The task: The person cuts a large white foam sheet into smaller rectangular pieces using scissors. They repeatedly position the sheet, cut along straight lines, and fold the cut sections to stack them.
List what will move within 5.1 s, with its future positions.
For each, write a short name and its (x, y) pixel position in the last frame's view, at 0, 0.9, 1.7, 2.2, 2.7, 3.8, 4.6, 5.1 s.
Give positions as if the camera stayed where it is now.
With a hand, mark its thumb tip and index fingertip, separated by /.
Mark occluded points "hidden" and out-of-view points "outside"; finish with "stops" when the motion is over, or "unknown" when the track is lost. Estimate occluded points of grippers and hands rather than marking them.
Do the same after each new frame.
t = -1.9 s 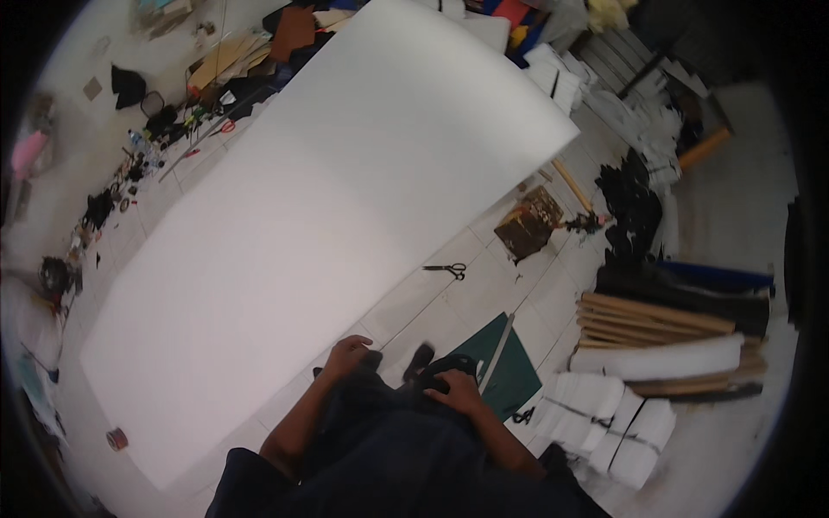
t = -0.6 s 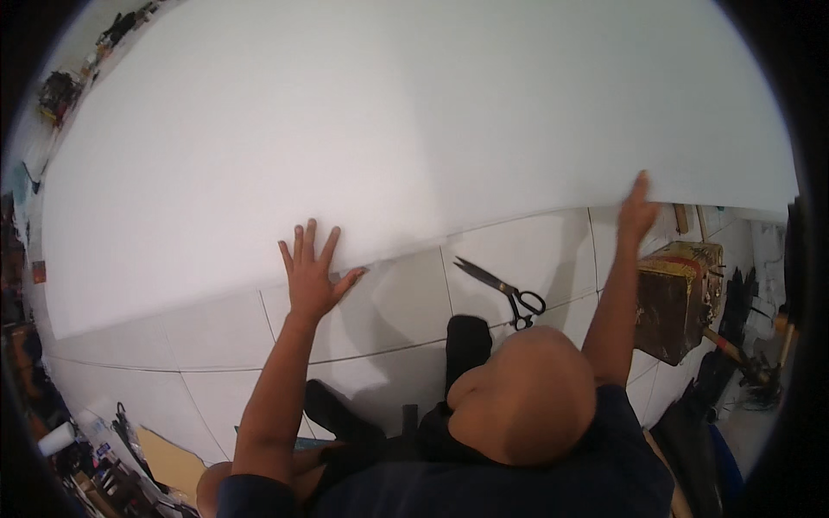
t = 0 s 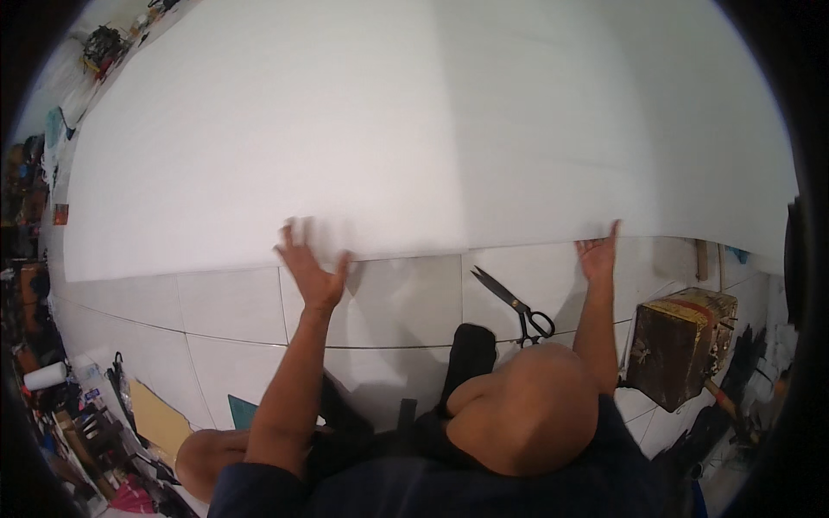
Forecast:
large black scissors: (519, 307) (519, 307) hidden hidden (509, 317) (470, 310) (454, 290) (453, 282)
long white foam sheet: (408, 129) (397, 130) (320, 121) (420, 123) stops
left hand: (345, 245)/(302, 220) (281, 230)/(300, 236) (280, 238)/(300, 255) (386, 234)/(356, 196) (414, 266)/(422, 234) (430, 268)/(432, 232) (436, 266)/(436, 250) (430, 263)/(432, 254)
right hand: (617, 220)/(596, 221) (544, 225)/(543, 239) (443, 257)/(435, 237) (443, 264)/(439, 244) (524, 342)/(533, 331) (464, 347)/(463, 349) (439, 322)/(442, 326) (441, 311)/(446, 321)

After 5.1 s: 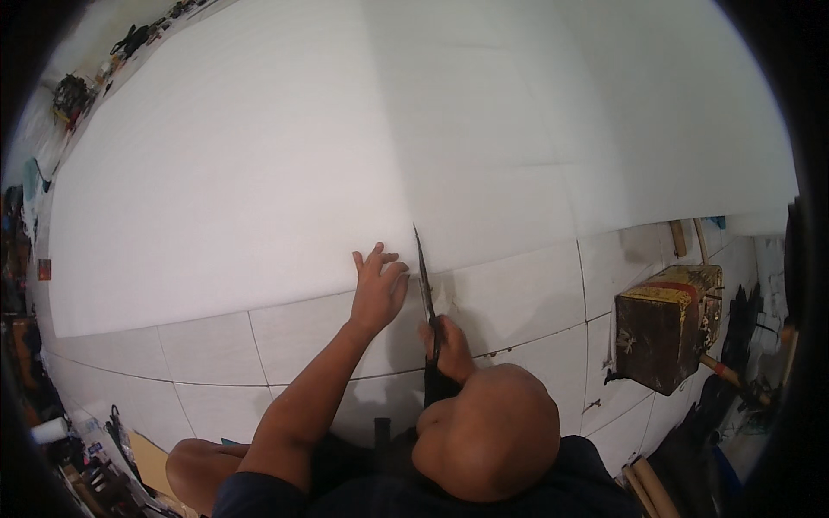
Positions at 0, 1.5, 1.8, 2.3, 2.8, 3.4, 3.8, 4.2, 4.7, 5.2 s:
large black scissors: (427, 293) (439, 104) (393, 78) outside (383, 2) outside outside outside outside outside
left hand: (403, 278)/(404, 268) (439, 293)/(419, 245) (438, 290)/(423, 245) (434, 296)/(424, 251) (437, 283)/(416, 239) (394, 150)/(354, 120) (395, 182)/(356, 155) (390, 165)/(353, 139) (348, 48)/(325, 38) (354, 57)/(331, 46)
right hand: (422, 324)/(429, 333) (394, 177)/(410, 204) (397, 180)/(409, 206) (374, 100)/(390, 132) (359, 60)/(372, 81) (367, 67)/(375, 89) (369, 80)/(379, 100) (358, 35)/(373, 51) (363, 31)/(375, 50) outside

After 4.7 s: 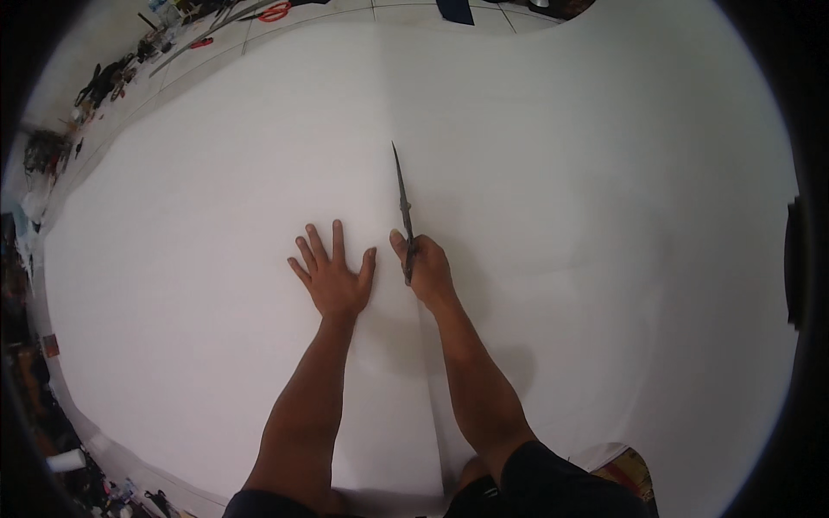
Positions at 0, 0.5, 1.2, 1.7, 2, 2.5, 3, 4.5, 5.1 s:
large black scissors: (405, 212) outside outside (562, 488) outside outside outside hidden hidden
long white foam sheet: (427, 253) (427, 253) (427, 253) (427, 253) (427, 253) (644, 255) (700, 244) (751, 190) (598, 76)
left hand: (370, 251)/(333, 222) (379, 269)/(343, 236) (380, 264)/(345, 230) (372, 328)/(357, 291) (318, 510)/(308, 504) outside outside unknown
right hand: (393, 234)/(409, 263) (380, 81)/(395, 111) (432, 122)/(443, 142) (531, 498)/(545, 494) (495, 504)/(507, 498) (493, 468)/(498, 456) (628, 425)/(623, 414) unknown

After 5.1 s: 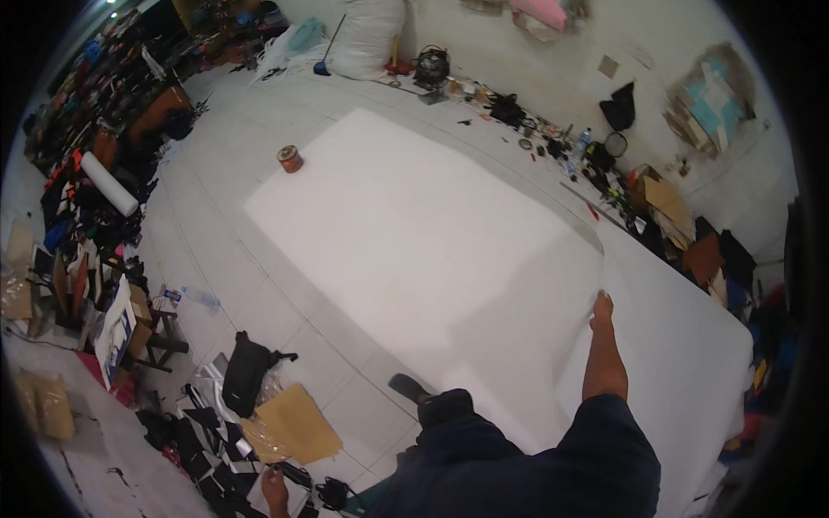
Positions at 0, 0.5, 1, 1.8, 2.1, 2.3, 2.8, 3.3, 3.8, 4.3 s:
long white foam sheet: (667, 356) (599, 260) (466, 193) (315, 127) (299, 120) (309, 113) (314, 113) (319, 138) (307, 154) (318, 150)
left hand: (274, 475)/(268, 471) (259, 447)/(262, 451) (142, 255)/(143, 258) (157, 171)/(158, 174) (180, 124)/(182, 125) (204, 110)/(205, 111) (254, 95)/(258, 95) (308, 108)/(308, 119) (345, 110)/(354, 113) (336, 130)/(341, 137)
right hand: (596, 288)/(598, 288) (519, 195)/(529, 200) (411, 119)/(426, 124) (303, 103)/(315, 106) (284, 103)/(292, 105) (278, 104)/(284, 108) (268, 112)/(272, 113) (261, 153)/(263, 151) (266, 177)/(268, 174) (267, 178)/(268, 175)

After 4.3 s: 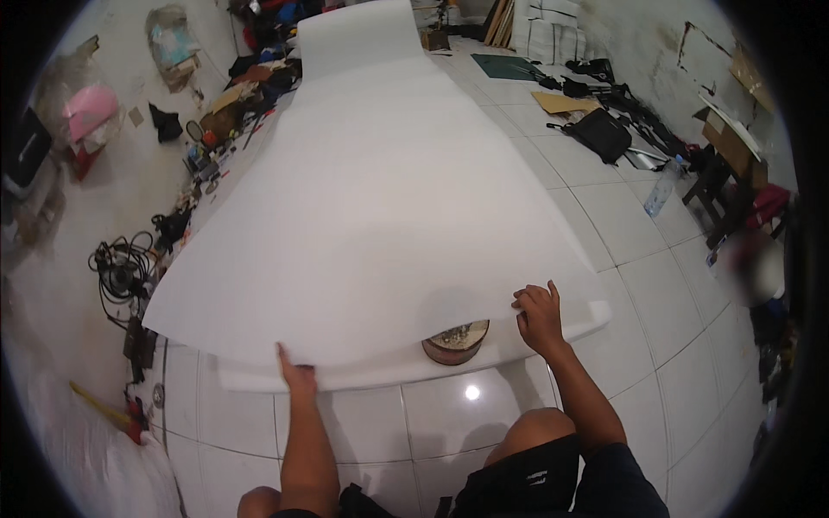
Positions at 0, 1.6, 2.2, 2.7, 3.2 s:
long white foam sheet: (369, 201) (407, 265) (450, 246) (466, 250) (442, 273)
round orange tin can: (455, 343) (453, 394) (458, 398) stops
left hand: (283, 342)/(292, 343) (366, 364)/(342, 358) (357, 364)/(341, 363) (322, 375)/(312, 380) (373, 385)/(371, 356)
right hand: (526, 314)/(521, 305) (451, 402)/(467, 388) (589, 311)/(608, 309) (595, 306)/(606, 310) (605, 298)/(618, 290)

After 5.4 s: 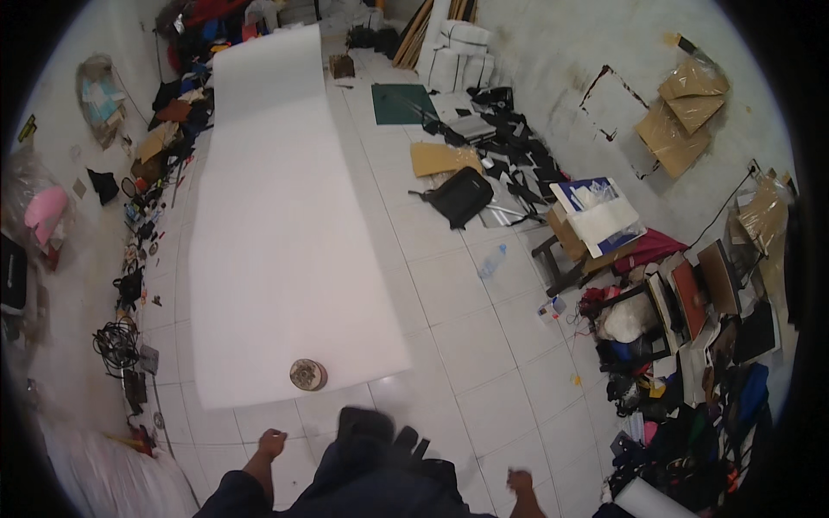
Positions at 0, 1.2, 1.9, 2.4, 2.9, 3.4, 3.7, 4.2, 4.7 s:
long white foam sheet: (285, 227) (285, 227) (285, 227) (285, 227) (285, 227) (285, 227) (293, 115) (293, 112) (287, 121)
left hand: (282, 435)/(276, 437) (356, 247)/(352, 261) (337, 78)/(333, 82) (345, 123)/(341, 131) (322, 57)/(319, 62) (326, 104)/(330, 111) (322, 117)/(329, 126) (316, 120)/(320, 127) (317, 125)/(318, 133)
right hand: (498, 475)/(503, 478) (477, 177)/(479, 181) (437, 137)/(440, 142) (404, 73)/(407, 75) (343, 42)/(345, 45) (315, 61)/(318, 63) (312, 69)/(313, 72) (307, 89)/(308, 90) (312, 106)/(309, 109)

